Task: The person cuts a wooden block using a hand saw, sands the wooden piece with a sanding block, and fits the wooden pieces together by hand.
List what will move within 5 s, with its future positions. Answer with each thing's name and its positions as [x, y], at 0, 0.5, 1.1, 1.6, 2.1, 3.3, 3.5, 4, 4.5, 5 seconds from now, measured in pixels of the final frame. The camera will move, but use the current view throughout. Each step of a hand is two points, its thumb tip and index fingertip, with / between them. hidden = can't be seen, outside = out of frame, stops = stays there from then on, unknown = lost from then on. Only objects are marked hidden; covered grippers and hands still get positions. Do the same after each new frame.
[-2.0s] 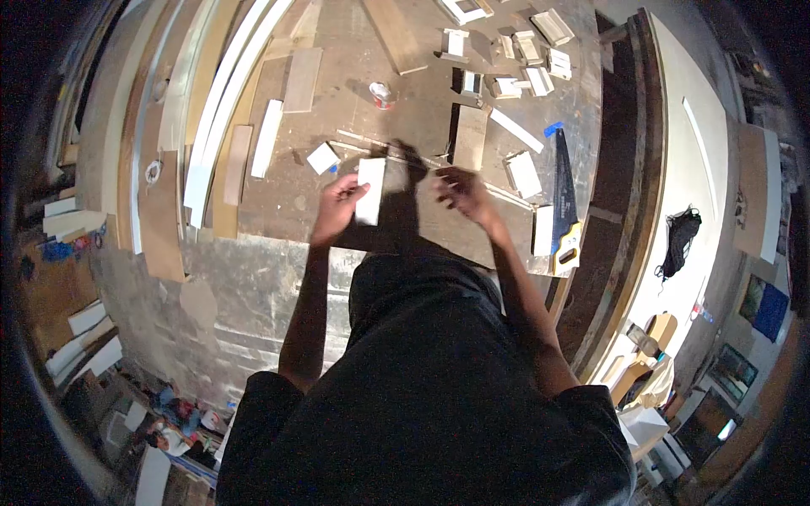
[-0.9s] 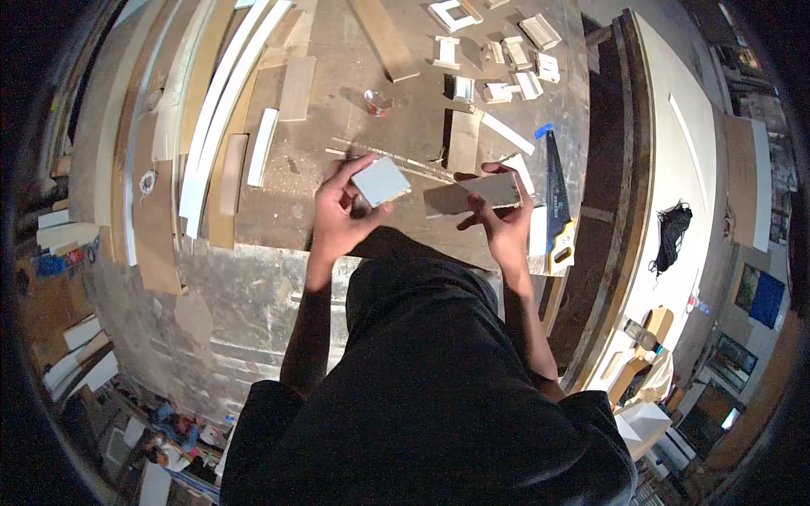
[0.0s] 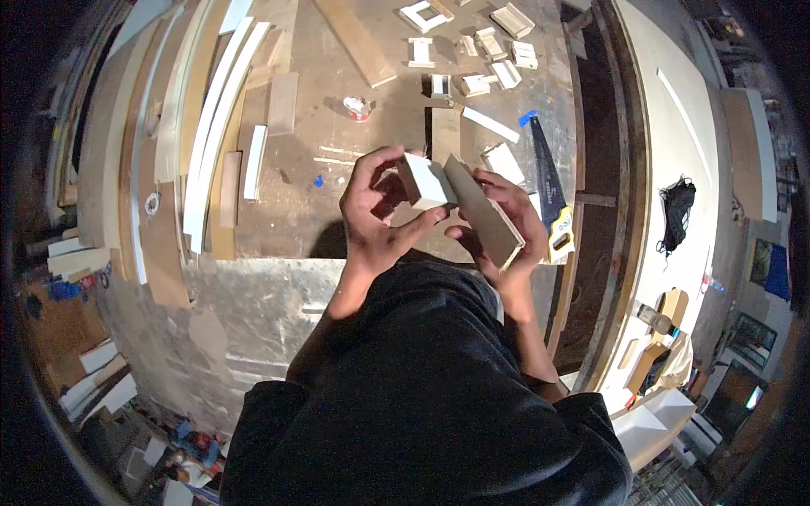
square white-faced wooden block: [427, 182] [428, 189] [432, 195] [435, 198] [439, 193] [400, 220] [379, 229] [365, 234] [398, 202] [462, 221]
long rectangular wooden piece: [485, 213] [491, 218] [490, 224] [487, 227] [500, 233] [435, 207] [431, 207] [444, 208] stops
wooden sanding block: [445, 132] [445, 132] [445, 132] [445, 132] [445, 132] [445, 132] [445, 132] [452, 120] [492, 193] [518, 237]
left hand: [440, 211]/[401, 148] [445, 218]/[402, 155] [446, 222]/[406, 157] [454, 230]/[419, 155] [455, 216]/[419, 152] [365, 234]/[393, 185] [354, 225]/[370, 193] [363, 234]/[350, 196] [381, 203]/[392, 158] [478, 240]/[462, 193]
right hand: [450, 228]/[489, 188] [448, 238]/[493, 195] [454, 236]/[486, 203] [458, 247]/[489, 206] [461, 242]/[501, 196] [431, 218]/[446, 195] [432, 212]/[443, 189] [441, 139]/[455, 139] [487, 243]/[476, 179] [498, 299]/[536, 200]

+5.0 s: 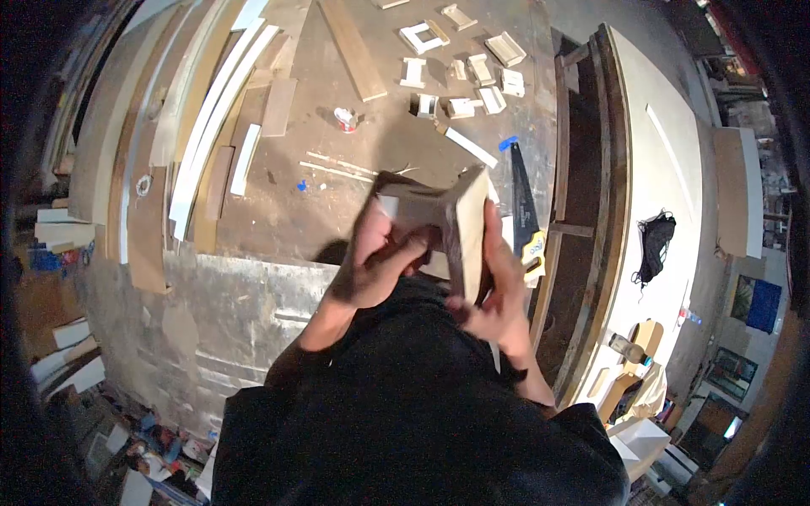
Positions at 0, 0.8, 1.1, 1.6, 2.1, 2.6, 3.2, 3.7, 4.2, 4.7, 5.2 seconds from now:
square white-faced wooden block: [411, 213] [528, 253] [553, 257] [541, 247] [520, 246] [500, 260] [433, 214] [458, 240] [454, 283] [453, 283] [439, 269]
wooden sanding block: [467, 235] [642, 241] [685, 208] [630, 227] [632, 236] [585, 243] [591, 228] [607, 194] [551, 251] [551, 274] [502, 288]
left hand: [430, 236]/[420, 194] [541, 271]/[529, 234] [547, 267]/[556, 232] [529, 252]/[546, 218] [538, 258]/[516, 224] [526, 279]/[519, 229] [413, 186]/[438, 181] [419, 233]/[462, 215] [437, 296]/[468, 263] [445, 277]/[446, 264] [431, 247]/[431, 232]
right hand: [448, 296]/[487, 203] [543, 313]/[564, 225] [561, 259]/[586, 190] [556, 303]/[587, 219] [571, 299]/[576, 216] [551, 310]/[551, 220] [528, 304]/[542, 215] [498, 259]/[535, 184] [512, 334]/[548, 237] [546, 348]/[535, 250] [513, 365]/[513, 260]

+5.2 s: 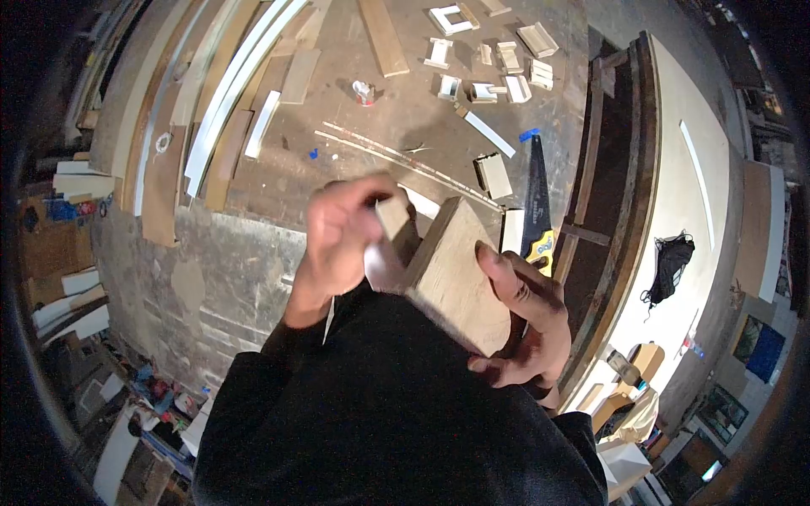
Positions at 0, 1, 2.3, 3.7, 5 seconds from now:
square white-faced wooden block: [392, 244] [407, 186] [421, 212] [381, 245] [252, 159]
wooden sanding block: [458, 276] [489, 205] [499, 231] [441, 261] [305, 160]
left hand: [374, 217]/[398, 206] [388, 175]/[407, 175] [432, 203]/[425, 185] [403, 290]/[398, 249] [238, 132]/[256, 144]
right hand: [471, 365]/[482, 248] [476, 272]/[511, 176] [497, 270]/[494, 205] [433, 322]/[457, 239] [289, 213]/[326, 133]

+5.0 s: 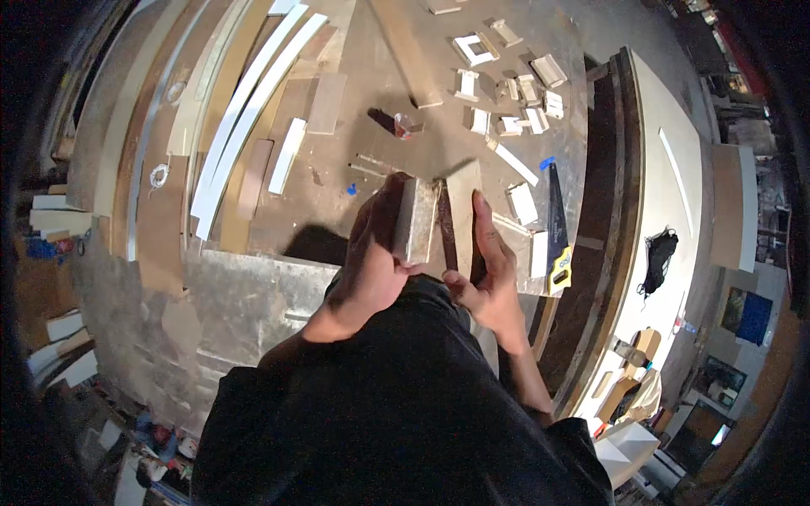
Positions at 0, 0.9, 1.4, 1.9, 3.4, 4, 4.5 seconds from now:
square white-faced wooden block: [415, 221] [396, 234] [440, 256] [444, 227] [357, 202] [355, 249] [401, 298]
wooden sanding block: [461, 221] [488, 252] [496, 257] [520, 264] [517, 257] [468, 240] [494, 212]
left hand: [384, 185]/[418, 203] [426, 259]/[379, 192] [459, 284]/[453, 237] [473, 253]/[441, 226] [343, 207]/[353, 170] [356, 225]/[395, 239] [412, 245]/[437, 300]
right hand: [443, 275]/[483, 195] [482, 334]/[486, 233] [511, 301]/[489, 226] [528, 309]/[513, 239] [528, 320]/[520, 225] [450, 317]/[486, 218] [470, 285]/[521, 184]

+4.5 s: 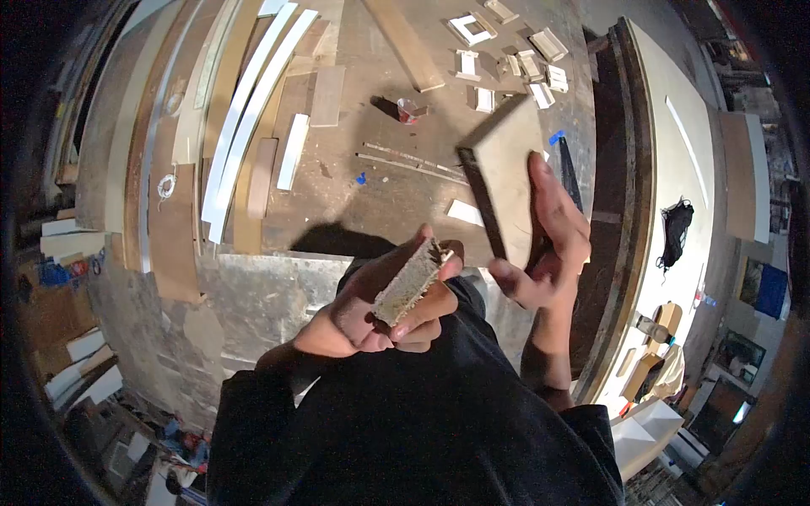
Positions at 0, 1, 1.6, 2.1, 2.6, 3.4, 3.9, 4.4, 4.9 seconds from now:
square white-faced wooden block: [413, 281] [426, 253] [415, 226] [403, 235] [407, 243] [403, 236] [388, 225] [358, 229] [367, 234]
wooden sanding block: [504, 183] [472, 207] [503, 229] [479, 221] [467, 225] [463, 231] [473, 221] [479, 154] [468, 148]
left hand: [420, 225]/[450, 279] [404, 202]/[421, 217] [396, 190]/[425, 221] [387, 199]/[409, 229] [393, 208]/[409, 217] [388, 205]/[412, 228] [367, 193]/[380, 214] [355, 214]/[345, 218] [359, 217]/[360, 223]
right hand: [485, 262]/[529, 153] [460, 294]/[487, 190] [485, 288]/[500, 204] [481, 275]/[481, 205] [465, 289]/[466, 206] [449, 292]/[465, 216] [463, 260]/[477, 204] [470, 172]/[493, 154] [461, 177]/[482, 155]

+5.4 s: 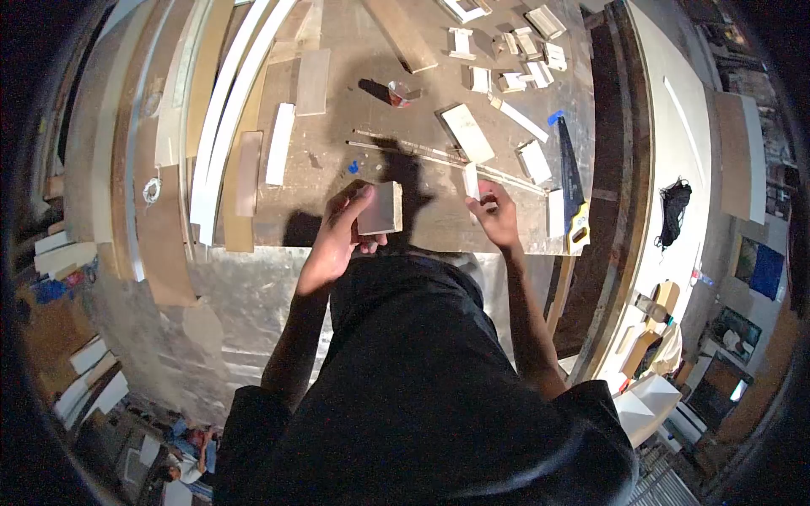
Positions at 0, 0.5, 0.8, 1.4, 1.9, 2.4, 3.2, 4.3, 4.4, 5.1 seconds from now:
square white-faced wooden block: [380, 209] [450, 205] [485, 214] [555, 224] [592, 228] [632, 230] [648, 217] [592, 199] [589, 197] [583, 197]
long rectangular wooden piece: [472, 182] [584, 250] [651, 289] [699, 309] [734, 309] [762, 269] [763, 254] [721, 254] [703, 246] [719, 242]
left hand: [368, 187]/[376, 198] [456, 190]/[442, 180] [498, 195]/[481, 182] [558, 194]/[553, 207] [603, 205]/[597, 198] [648, 233]/[644, 210] [665, 223]/[645, 181] [584, 162]/[599, 188] [581, 161]/[595, 184] [574, 164]/[586, 182]
right hand: [470, 202]/[476, 185] [499, 231]/[494, 189] [528, 234]/[517, 196] [586, 237]/[567, 215] [624, 248]/[600, 230] [634, 255]/[637, 219] [646, 237]/[634, 203] [611, 220]/[587, 211] [599, 212]/[579, 203] [608, 201]/[587, 199]

